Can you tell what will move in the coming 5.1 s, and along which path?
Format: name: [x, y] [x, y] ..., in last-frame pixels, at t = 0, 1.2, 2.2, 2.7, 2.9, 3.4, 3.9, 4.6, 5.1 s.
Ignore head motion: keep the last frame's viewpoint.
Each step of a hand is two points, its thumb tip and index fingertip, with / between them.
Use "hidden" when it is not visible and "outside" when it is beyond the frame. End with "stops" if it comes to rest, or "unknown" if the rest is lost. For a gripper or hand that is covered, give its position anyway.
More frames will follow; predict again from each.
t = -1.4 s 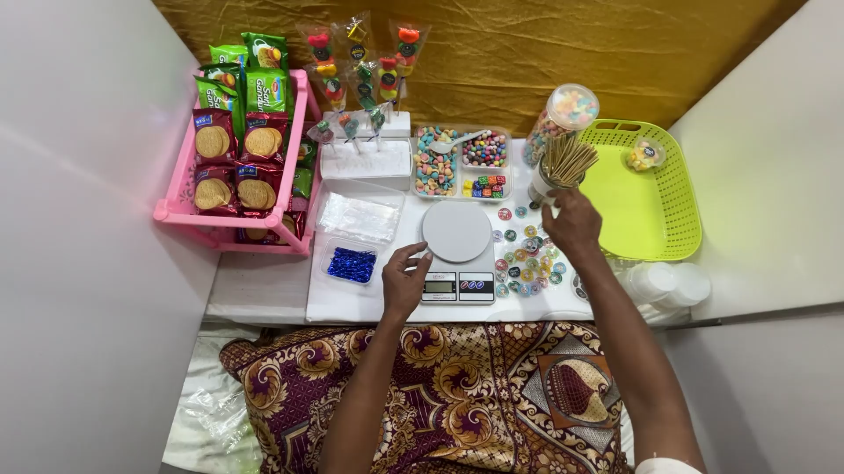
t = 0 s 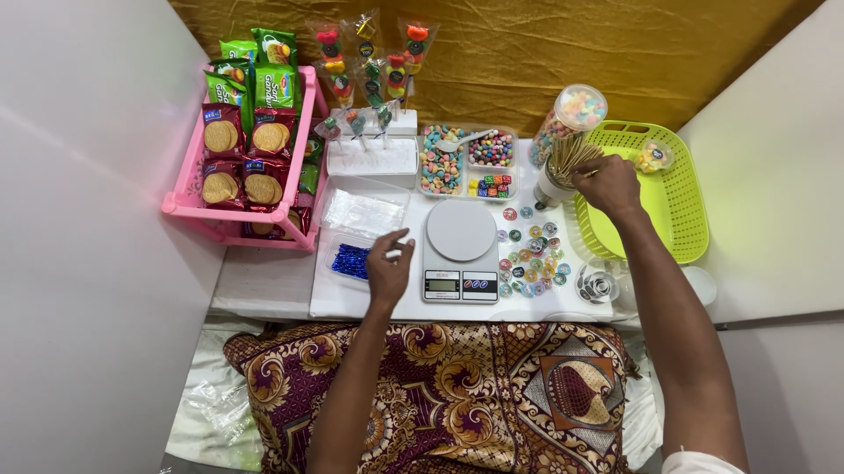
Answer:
wooden skewer: hidden [582, 160] [605, 184] [608, 200] [599, 207] [583, 211] [572, 217] [539, 223] [512, 227]
green dice bead: [489, 179] [489, 179] [489, 179] [489, 179] hidden hidden hidden hidden [477, 198]
left hand: [412, 243]/[407, 232] [376, 209]/[364, 206] [449, 185]/[444, 169] [480, 188]/[483, 177] [487, 186]/[490, 181] [489, 190]/[484, 189] [493, 193]/[491, 180] [486, 194]/[479, 189] [471, 199]/[475, 199]
right hand: [577, 180]/[574, 171] [596, 164]/[595, 159] [627, 182]/[627, 176] [620, 205]/[622, 199] [615, 213]/[615, 209] [606, 230]/[609, 226] [590, 239]/[598, 234] [544, 240]/[543, 229] [517, 249]/[511, 249]

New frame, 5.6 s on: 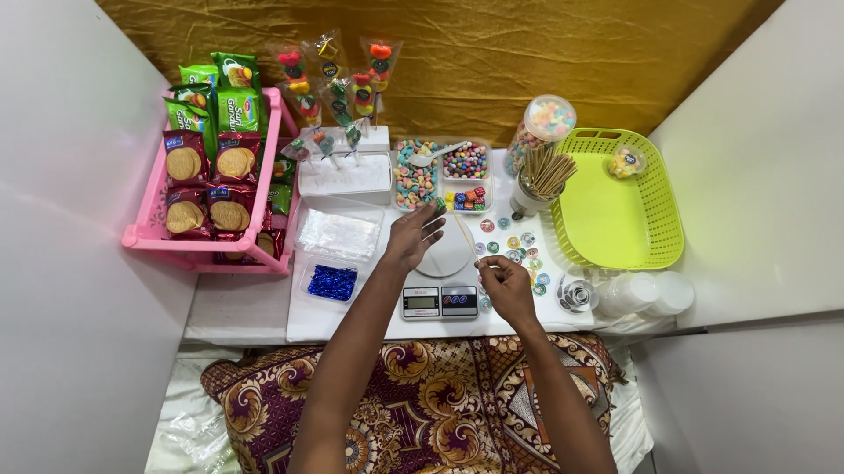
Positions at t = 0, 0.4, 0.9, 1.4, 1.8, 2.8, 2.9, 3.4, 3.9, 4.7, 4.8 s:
wooden skewer: [466, 240] [463, 242] [462, 242] [461, 244] [464, 245] [469, 244] [469, 244] [478, 237] [488, 235] stops
green dice bead: [439, 204] [438, 205] [438, 206] [444, 213] [449, 219] [467, 236] [467, 237] [479, 237] [488, 235] stops
left hand: [434, 203]/[436, 203] [434, 203]/[436, 206] [434, 204]/[435, 206] [443, 211]/[440, 213] [449, 216]/[446, 217] [466, 235]/[462, 233] [468, 236]/[463, 235] [459, 204]/[458, 206] [455, 196]/[458, 189] stops
right hand: [482, 268]/[475, 267] [481, 272]/[472, 270] [480, 272]/[471, 271] [478, 269]/[469, 268] [480, 270]/[471, 268] [477, 259]/[467, 260] [479, 259]/[470, 260] [490, 257]/[483, 259] [499, 254]/[489, 256] stops

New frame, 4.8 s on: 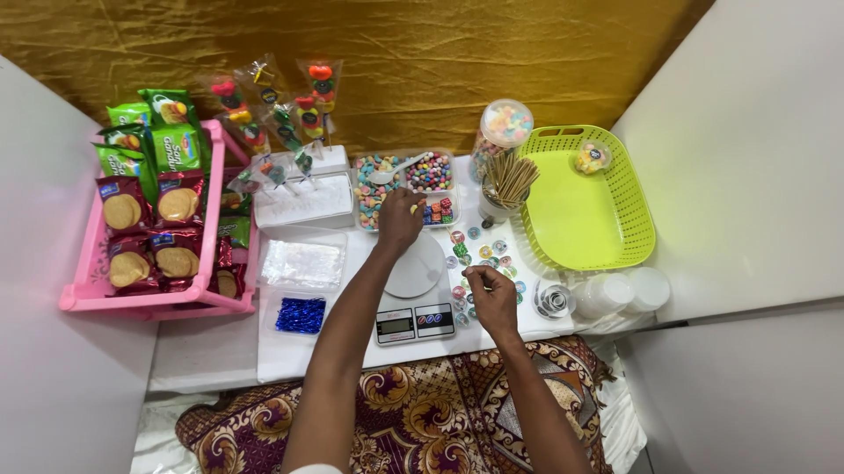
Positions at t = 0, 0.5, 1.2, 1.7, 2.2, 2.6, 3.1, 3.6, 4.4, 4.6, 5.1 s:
wooden skewer: [460, 252] [440, 259] [428, 265] [426, 270] [424, 272] [427, 272] [435, 273] [440, 272] [450, 262] stops
green dice bead: [460, 249] [439, 258] [427, 263] [424, 267] [422, 269] [427, 270] [435, 270] [440, 271] [450, 264] stops
orange dice bead: hidden [415, 226] [411, 235] [411, 242] [412, 247] [417, 251] [428, 256] [435, 258] [445, 253] stops
left hand: [422, 209]/[424, 198] [418, 232]/[410, 224] [409, 235]/[407, 234] [408, 242]/[406, 240] [411, 246]/[410, 244] [416, 250]/[414, 248] [428, 254]/[426, 253] [435, 259]/[433, 257] [422, 208]/[425, 200] [428, 210]/[432, 204] [424, 213]/[427, 213]
right hand: [471, 272]/[463, 274] [453, 279]/[444, 281] [440, 283]/[431, 286] [438, 283]/[426, 285] [437, 285]/[426, 283] [438, 285]/[427, 288] [443, 285]/[433, 290] [447, 282]/[436, 288] [458, 275]/[448, 283] stops

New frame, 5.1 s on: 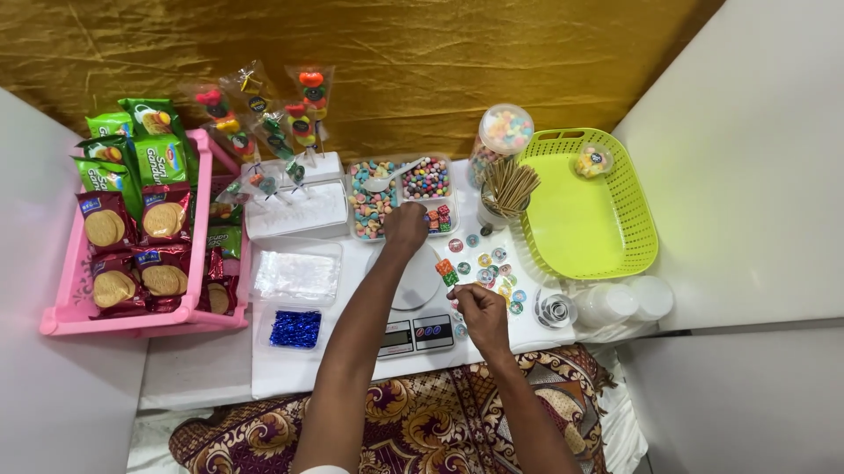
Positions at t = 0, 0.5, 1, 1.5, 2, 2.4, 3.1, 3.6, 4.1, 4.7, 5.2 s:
wooden skewer: [450, 278] [451, 277] [444, 285] [427, 292] [420, 296] [419, 297] [421, 300] stops
green dice bead: [450, 278] [451, 277] [444, 285] [428, 292] [421, 297] stops
orange dice bead: [444, 267] [445, 266] [437, 273] [421, 281] [412, 287] stops
blue dice bead: hidden hidden [398, 239] [399, 257] [398, 263] [400, 267] [401, 272] [402, 273] stops
left hand: [420, 221]/[423, 220] [419, 217]/[425, 211] [399, 243]/[395, 236] [399, 259]/[399, 256] [395, 264]/[394, 260] [398, 268]/[396, 265] [402, 274]/[401, 271] [402, 276]/[402, 275] stops
right hand: [458, 292]/[446, 299] [460, 292]/[448, 299] [452, 299]/[440, 305] [438, 307]/[427, 313] [432, 310]/[421, 316] stops

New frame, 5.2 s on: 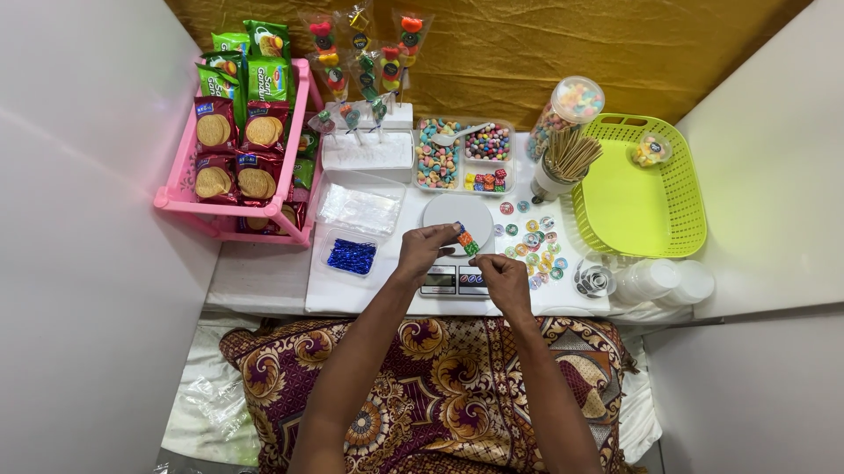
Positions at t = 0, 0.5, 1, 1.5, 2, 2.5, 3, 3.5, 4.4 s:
left hand: [458, 230]/[456, 230] [459, 231]/[457, 231] [460, 234]/[457, 232] [461, 235]/[458, 234] [467, 235]/[461, 231] [466, 236]/[457, 232] [462, 234]/[453, 234] [406, 196]/[409, 202] [357, 207]/[345, 203]

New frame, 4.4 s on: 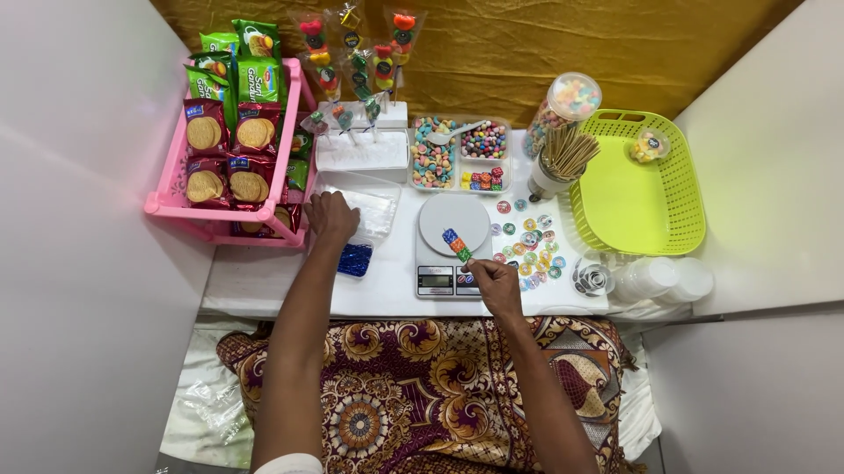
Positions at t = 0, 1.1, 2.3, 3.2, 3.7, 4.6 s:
left hand: [353, 210]/[340, 205] [344, 214]/[340, 214] [371, 207]/[366, 208] [398, 234]/[379, 214] [354, 237]/[374, 213] [361, 206]/[360, 193]

